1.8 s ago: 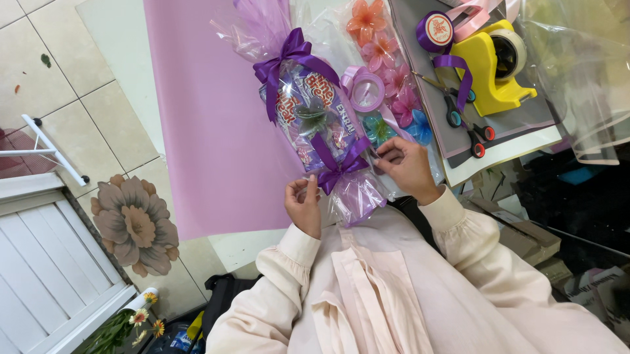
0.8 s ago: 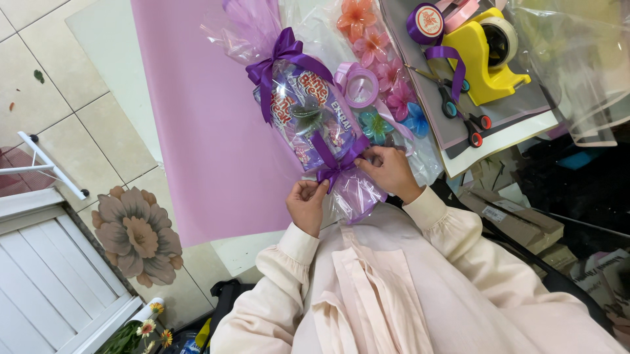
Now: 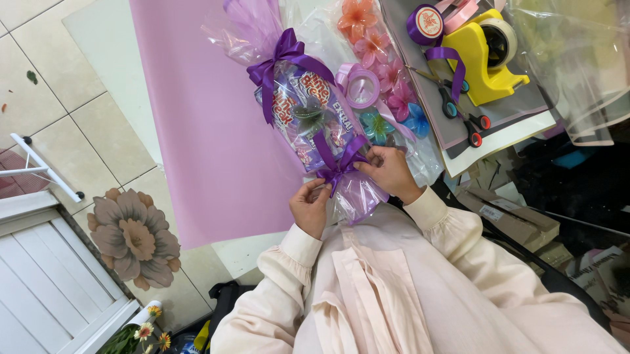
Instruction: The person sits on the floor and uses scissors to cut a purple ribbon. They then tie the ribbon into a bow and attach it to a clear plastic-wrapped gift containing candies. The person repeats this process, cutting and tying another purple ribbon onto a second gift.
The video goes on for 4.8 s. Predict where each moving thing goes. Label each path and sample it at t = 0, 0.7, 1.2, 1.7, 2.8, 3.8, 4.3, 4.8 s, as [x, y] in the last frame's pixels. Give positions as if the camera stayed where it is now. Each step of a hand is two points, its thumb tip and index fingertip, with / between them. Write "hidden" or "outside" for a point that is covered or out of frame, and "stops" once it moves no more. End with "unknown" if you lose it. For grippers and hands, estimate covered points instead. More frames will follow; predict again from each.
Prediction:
purple ribbon bow: [337, 167] [337, 169] [337, 167] [335, 170] [343, 169] [503, 120] [508, 93] [508, 93]
left hand: [332, 186]/[324, 180] [325, 188]/[318, 186] [328, 185]/[319, 185] [305, 196]/[296, 195] [318, 206]/[317, 197] [316, 200]/[308, 199] [309, 198]/[304, 197] [300, 200]/[294, 200]
right hand: [358, 164]/[365, 166] [361, 168]/[366, 161] [360, 161]/[362, 157] [400, 151]/[401, 145] [360, 165]/[365, 164] [475, 109]/[476, 103] [461, 42]/[463, 35] [429, 43]/[410, 15]

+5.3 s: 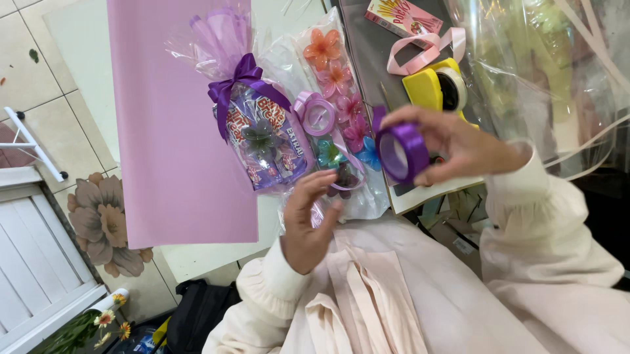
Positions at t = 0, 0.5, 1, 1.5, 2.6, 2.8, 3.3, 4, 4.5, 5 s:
purple ribbon roll: [402, 152] [436, 241] [465, 278] [595, 314] [386, 139] [365, 133] stops
length of purple ribbon: hidden hidden [384, 221] [426, 227] [320, 175] [325, 182] [319, 207] [306, 210] [282, 225] [283, 224]
left hand: [338, 201]/[335, 178] [383, 252]/[397, 209] [344, 199]/[357, 193] [363, 238]/[359, 226] [309, 210]/[317, 203] [317, 221]/[323, 203] [301, 225]/[296, 223] [288, 217]/[276, 205] [290, 179]/[327, 199] [293, 172]/[286, 206]
right hand: [410, 185]/[381, 133] [471, 263]/[398, 225] [486, 304]/[419, 255] [621, 293]/[552, 297] [392, 160]/[374, 125] [347, 165]/[327, 153] [340, 197]/[345, 194] [327, 194]/[334, 197] [295, 220]/[302, 238] [295, 174]/[297, 189]

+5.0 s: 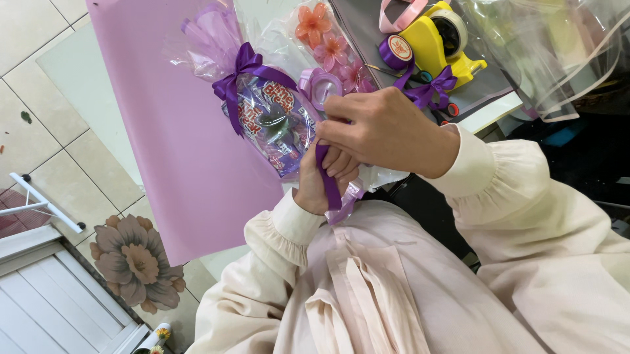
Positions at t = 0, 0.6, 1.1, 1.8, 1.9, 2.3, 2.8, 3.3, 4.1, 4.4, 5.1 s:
length of purple ribbon: [329, 179] [338, 189] [342, 188] [345, 176] [345, 176] [326, 167] [302, 167] [298, 160] [301, 165] [302, 170] [297, 189]
left hand: [324, 129]/[324, 167] [337, 145]/[332, 172] [355, 154]/[343, 181] [374, 158]/[352, 183] [373, 159]/[352, 182] [287, 172]/[373, 160] [230, 141]/[305, 98] [227, 137]/[296, 104] [240, 140]/[310, 113] [227, 151]/[298, 106] [223, 154]/[311, 115]
right hand: [332, 120]/[339, 134] [315, 138]/[321, 132] [333, 148]/[338, 142] [346, 135]/[343, 138] [344, 135]/[345, 136] [352, 130]/[371, 111] [352, 169]/[352, 163] [341, 163]/[355, 170] [352, 167]/[352, 139] [342, 181]/[343, 176] [393, 66]/[389, 66]

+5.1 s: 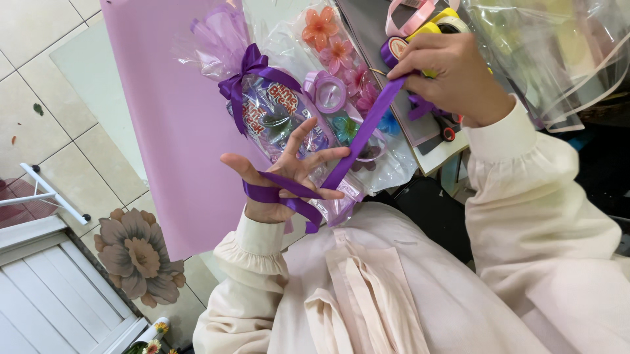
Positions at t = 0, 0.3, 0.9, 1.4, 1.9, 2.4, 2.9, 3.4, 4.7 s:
length of purple ribbon: [295, 192] [311, 188] [318, 192] [301, 188] [306, 194] [305, 202] [319, 217] [311, 214] [293, 214]
red and black scissors: [446, 127] [446, 127] [446, 127] [446, 127] [446, 127] [446, 127] [444, 121] [479, 145] [398, 153]
left hand: [225, 155]/[312, 120] [284, 142]/[343, 138] [301, 215]/[363, 136] [238, 176]/[338, 115] [247, 173]/[335, 129] [249, 175]/[353, 169] [275, 184]/[369, 188] [261, 182]/[363, 181] [256, 181]/[340, 182]
right hand: [395, 74]/[391, 75] [381, 151]/[385, 149] [348, 160]/[353, 158] [350, 198]/[351, 188] [368, 169]/[364, 171] [427, 105]/[426, 99] [448, 133]/[443, 120] [476, 163]/[482, 141] [387, 163]/[395, 178]

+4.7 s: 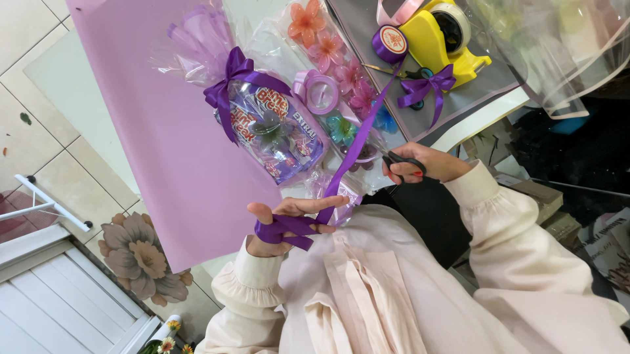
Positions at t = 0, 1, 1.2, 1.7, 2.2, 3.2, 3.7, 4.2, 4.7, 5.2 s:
length of purple ribbon: [290, 228] [287, 233] [281, 224] [306, 197] [342, 190] [417, 161] [379, 197] [367, 214] [372, 217] [367, 205]
red and black scissors: [396, 162] [390, 128] [407, 97] [402, 83] stops
left hand: [249, 199]/[337, 190] [232, 222]/[327, 199] [231, 210]/[327, 189] [248, 175]/[349, 153] [307, 170]/[364, 147] [386, 127]/[450, 114] [358, 149]/[421, 146] [372, 173]/[419, 175] [407, 208]/[428, 179] [375, 164]/[414, 192]
right hand: [384, 168]/[393, 182] [377, 149]/[377, 138] [405, 122]/[404, 79] [369, 111]/[377, 109] [366, 130]/[368, 135] [434, 170]/[440, 154] [374, 213]/[384, 192] [359, 233]/[372, 196] [369, 229]/[377, 200] [383, 205]/[371, 182]

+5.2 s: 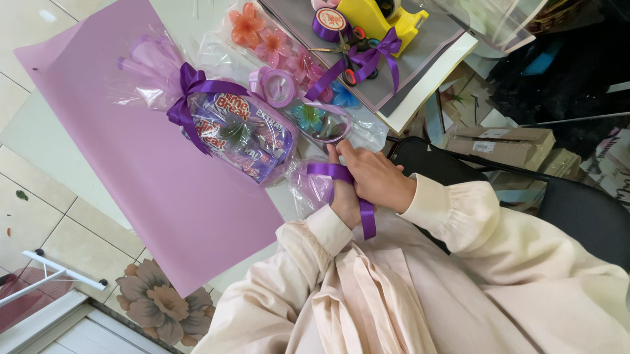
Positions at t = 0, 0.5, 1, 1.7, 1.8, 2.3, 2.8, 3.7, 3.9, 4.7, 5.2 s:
length of purple ribbon: [340, 175] [341, 179] [344, 188] [339, 186] [343, 188] [342, 191] [328, 177] [328, 183] stops
left hand: [330, 130]/[375, 146] [324, 137]/[359, 169] [318, 143]/[381, 163] [318, 151]/[367, 172] [326, 161]/[364, 178] [338, 162]/[369, 179] [281, 150]/[337, 135] [272, 169]/[335, 140] [276, 167]/[340, 142] [285, 160]/[338, 146] [300, 172]/[329, 142]
right hand: [360, 174]/[342, 155] [347, 184]/[341, 171] [361, 197]/[366, 181] [375, 172]/[396, 173] [368, 193]/[375, 175] [369, 177]/[379, 180] [353, 179]/[352, 184] [353, 206]/[371, 192] [343, 183]/[349, 181] [345, 180]/[348, 186] [342, 178]/[342, 170]

